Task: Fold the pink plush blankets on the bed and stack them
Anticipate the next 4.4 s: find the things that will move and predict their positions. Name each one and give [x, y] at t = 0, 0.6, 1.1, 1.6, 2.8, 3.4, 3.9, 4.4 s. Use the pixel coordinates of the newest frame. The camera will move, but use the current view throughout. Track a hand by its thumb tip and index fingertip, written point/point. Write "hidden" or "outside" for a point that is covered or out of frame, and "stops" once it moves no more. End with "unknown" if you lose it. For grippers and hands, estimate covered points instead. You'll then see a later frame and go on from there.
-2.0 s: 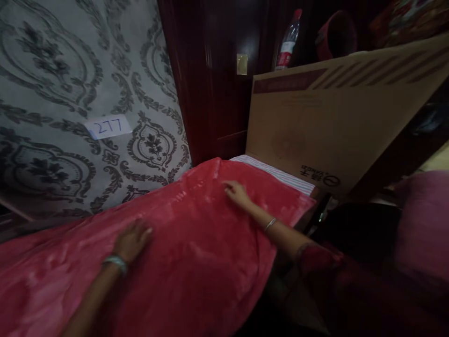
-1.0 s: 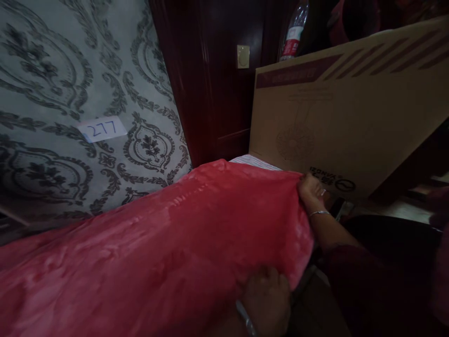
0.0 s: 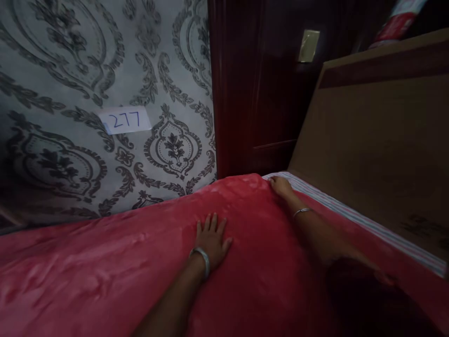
pink plush blanket: [182, 267] [183, 269] [184, 265] [186, 264] [193, 255] [197, 256] [200, 266] [190, 275]
right hand: [269, 180]/[270, 181] [247, 214]/[252, 223] [249, 184]/[254, 188] [273, 176]/[274, 174] [312, 192]/[314, 197] [332, 201]/[337, 207] [372, 232]/[381, 239] [387, 238]/[393, 238]

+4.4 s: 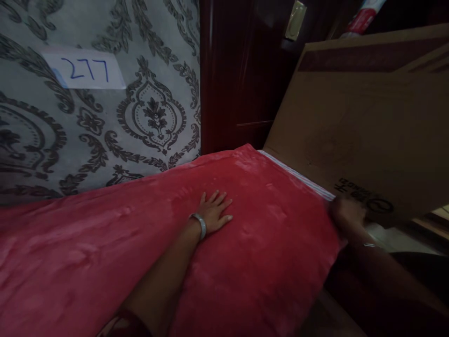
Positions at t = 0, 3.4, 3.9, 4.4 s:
pink plush blanket: [175, 243] hidden [171, 282] [172, 294]

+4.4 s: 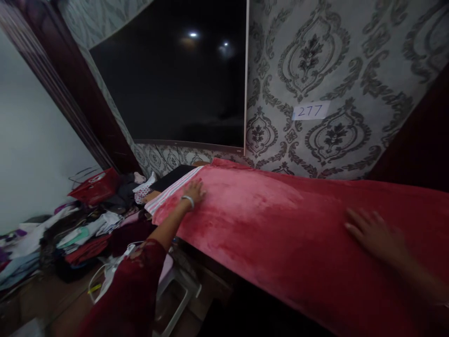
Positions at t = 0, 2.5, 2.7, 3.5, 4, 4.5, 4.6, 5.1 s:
pink plush blanket: [309, 234] [300, 235] [307, 238] [288, 227] [302, 225] [298, 225] [301, 227] [300, 232]
left hand: [205, 192]/[203, 184] [209, 203]/[207, 195] unknown
right hand: [343, 222]/[341, 211] [317, 241]/[313, 223] [314, 238]/[311, 223] [308, 208]/[308, 197] [369, 208]/[365, 199] unknown

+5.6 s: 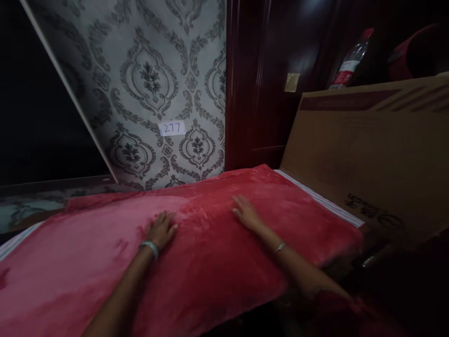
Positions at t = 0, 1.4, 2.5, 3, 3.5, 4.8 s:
pink plush blanket: [196, 243] [201, 237] [193, 252] [196, 255] [195, 258] [202, 258]
left hand: [175, 225]/[172, 214] [181, 216]/[179, 207] [191, 314]/[191, 276] outside/[180, 302] outside/[194, 318] outside
right hand: [237, 209]/[236, 199] [272, 192]/[274, 189] [224, 273]/[218, 251] [252, 303]/[244, 272] [250, 319]/[232, 304] [256, 317]/[245, 308]

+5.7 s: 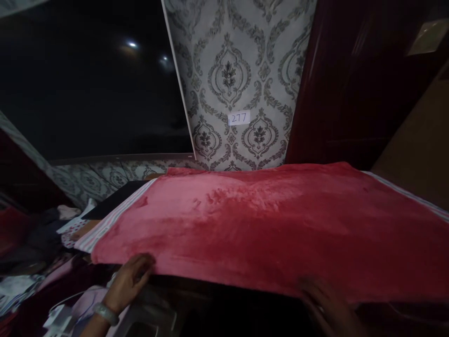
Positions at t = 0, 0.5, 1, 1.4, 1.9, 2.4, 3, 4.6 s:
pink plush blanket: [253, 225] [251, 224] [244, 219] [238, 218] [237, 217] [231, 214] [230, 212] [258, 228]
left hand: [152, 266]/[155, 262] [175, 213]/[178, 215] [185, 191]/[186, 190] [185, 193]/[186, 192] [182, 183]/[184, 185] [178, 178]/[178, 179] [177, 177]/[178, 178] [186, 243]/[186, 245]
right hand: [311, 300]/[299, 287] [305, 267]/[295, 260] [263, 201]/[262, 201] [252, 191]/[253, 191] [248, 192]/[248, 189] [245, 193]/[244, 189] [248, 185]/[248, 187] unknown

